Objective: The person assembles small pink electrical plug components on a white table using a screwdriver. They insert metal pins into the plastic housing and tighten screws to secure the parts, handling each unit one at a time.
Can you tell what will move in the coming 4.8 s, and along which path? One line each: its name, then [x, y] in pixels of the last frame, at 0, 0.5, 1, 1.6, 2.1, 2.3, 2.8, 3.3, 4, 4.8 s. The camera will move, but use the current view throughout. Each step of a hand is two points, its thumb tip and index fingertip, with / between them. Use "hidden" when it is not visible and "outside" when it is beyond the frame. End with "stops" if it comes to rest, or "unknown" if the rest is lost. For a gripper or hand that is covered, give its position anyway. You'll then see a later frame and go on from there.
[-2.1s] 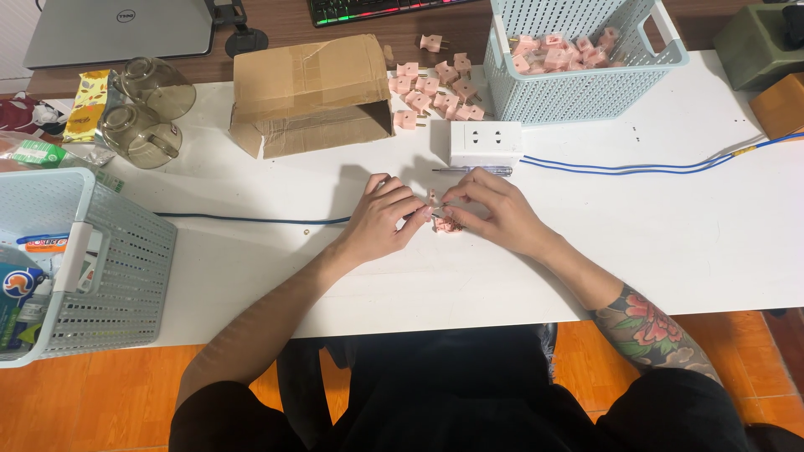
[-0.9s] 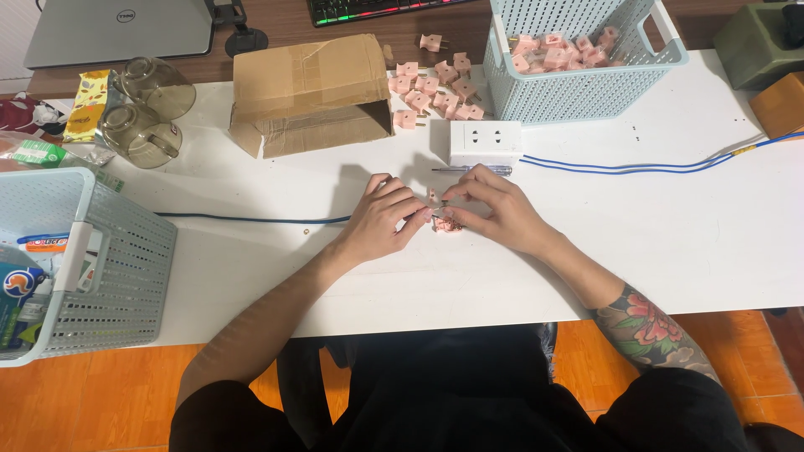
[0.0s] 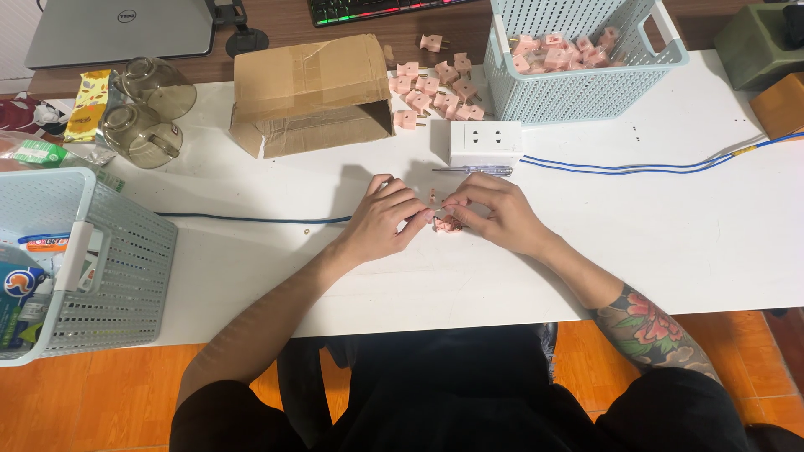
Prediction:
left hand: [430, 213]/[422, 219] [428, 206]/[421, 210] [428, 203]/[421, 208] [425, 201]/[419, 208] [426, 200]/[420, 208] [423, 202]/[417, 210] [435, 232]/[428, 216] [436, 229]/[428, 217] [434, 214]/[423, 214] [437, 211]/[422, 210]
right hand: [447, 209]/[444, 205] [440, 217]/[439, 210] [441, 211]/[439, 208] [446, 209]/[450, 198] [448, 209]/[452, 203] [449, 217]/[450, 196] [463, 211]/[465, 206] [462, 216]/[461, 210] [452, 221]/[451, 212] [445, 215]/[443, 207]

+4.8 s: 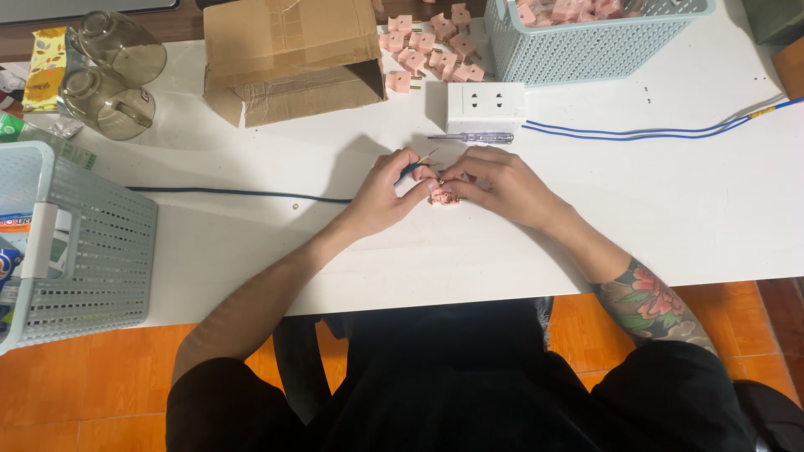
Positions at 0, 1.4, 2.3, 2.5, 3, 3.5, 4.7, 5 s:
left hand: [435, 184]/[419, 182] [431, 179]/[422, 189] [432, 180]/[424, 189] [434, 184]/[425, 192] [433, 184]/[426, 190] [433, 182]/[423, 192] [433, 203]/[442, 179] [431, 201]/[443, 180]
right hand: [444, 188]/[442, 180] [457, 175]/[456, 168] [453, 178]/[452, 171] [453, 180]/[451, 173] [454, 183]/[453, 175] [453, 183]/[453, 173] [456, 186]/[454, 184] [459, 187]/[452, 184]

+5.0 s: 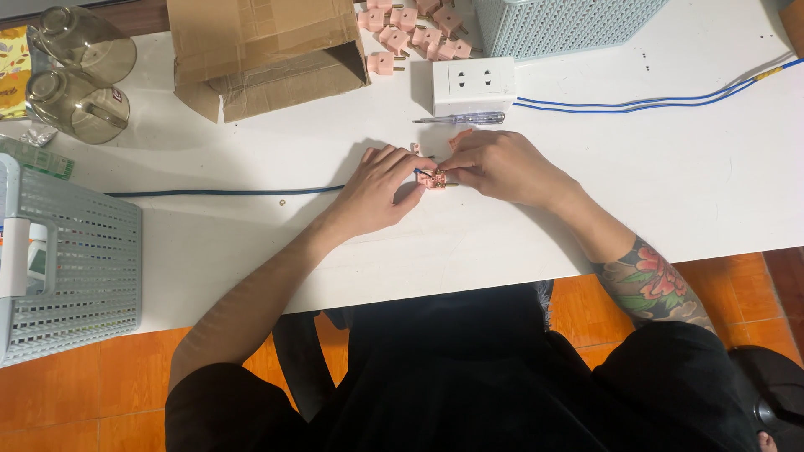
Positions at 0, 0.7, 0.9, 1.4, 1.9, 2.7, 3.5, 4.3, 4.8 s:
clear-handled screwdriver: [465, 119] [465, 119] [461, 118] [467, 113] [455, 102] [445, 135] [445, 140] stops
right hand: [450, 174]/[442, 171] [460, 148]/[454, 142] [485, 120]/[484, 113] [485, 126]/[487, 105] [471, 90]/[454, 63] [452, 137]/[443, 112] [444, 142]/[460, 111] [453, 138]/[444, 110] [452, 142]/[444, 113]

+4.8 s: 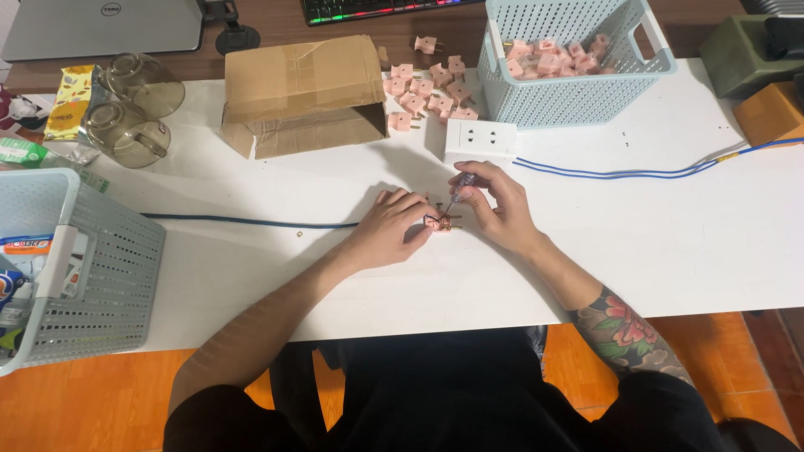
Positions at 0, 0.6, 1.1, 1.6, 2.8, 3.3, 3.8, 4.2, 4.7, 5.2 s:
right hand: [461, 189]/[457, 165] [454, 190]/[456, 162] [449, 194]/[447, 165] [453, 190]/[449, 163] [458, 190]/[450, 166] [447, 195]/[450, 168] [450, 194]/[450, 168] [450, 194]/[448, 172] [450, 193]/[439, 177] [455, 191]/[445, 169]

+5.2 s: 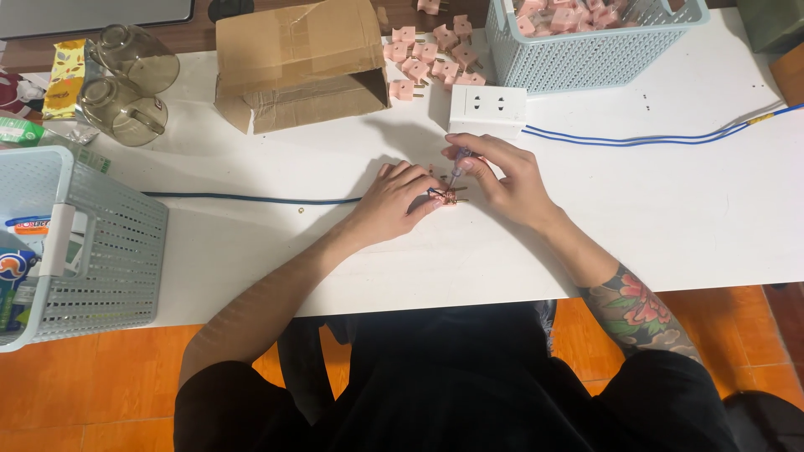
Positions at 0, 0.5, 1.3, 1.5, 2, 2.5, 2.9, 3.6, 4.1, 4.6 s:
clear-handled screwdriver: [459, 167] [464, 162] [492, 125] [490, 131] [475, 142] stops
brass plug pin: [461, 200] [461, 200] [461, 197] [460, 197] [459, 199] [455, 197] [457, 191] [444, 181] stops
left hand: [441, 206]/[439, 190] [441, 204]/[440, 189] [440, 199]/[443, 191] [437, 196]/[442, 190] [436, 198]/[442, 193] [436, 199]/[436, 199] [437, 199]/[439, 198] [436, 185]/[436, 194] stops
right hand: [458, 161]/[447, 138] [451, 166]/[464, 138] [507, 134]/[508, 133] [500, 148]/[500, 144] [466, 186]/[469, 177] [456, 200]/[460, 197] [459, 193]/[458, 189] [447, 189]/[446, 182] [444, 185]/[443, 178] [444, 184]/[441, 177]

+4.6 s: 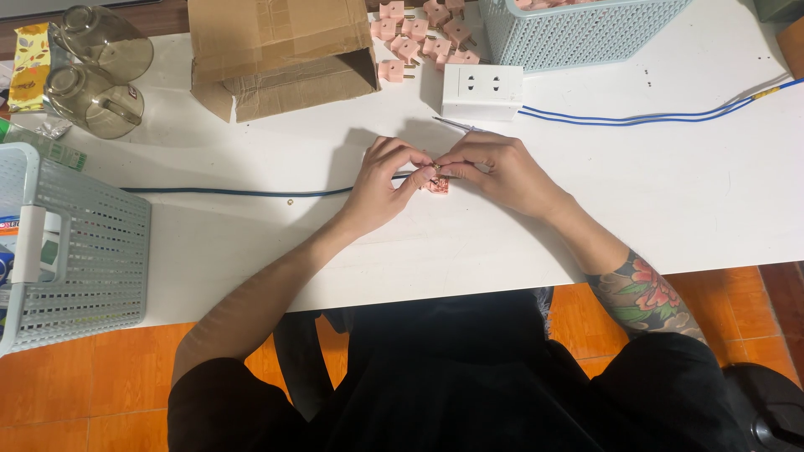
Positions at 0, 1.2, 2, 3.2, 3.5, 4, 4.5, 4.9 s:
brass plug pin: [437, 166] [448, 186] hidden hidden hidden hidden hidden hidden
left hand: [432, 170]/[430, 165] [434, 187]/[433, 182] [433, 188]/[432, 183] [439, 191]/[436, 178] [439, 190]/[438, 185] [437, 193]/[439, 189] [428, 190]/[434, 192] [425, 190]/[435, 194]
right hand: [438, 172]/[434, 164] [453, 190]/[449, 181] [446, 188]/[447, 180] [452, 187]/[450, 185] [453, 189]/[452, 186] [451, 192]/[451, 191] [458, 193]/[455, 194] [460, 194]/[455, 195]

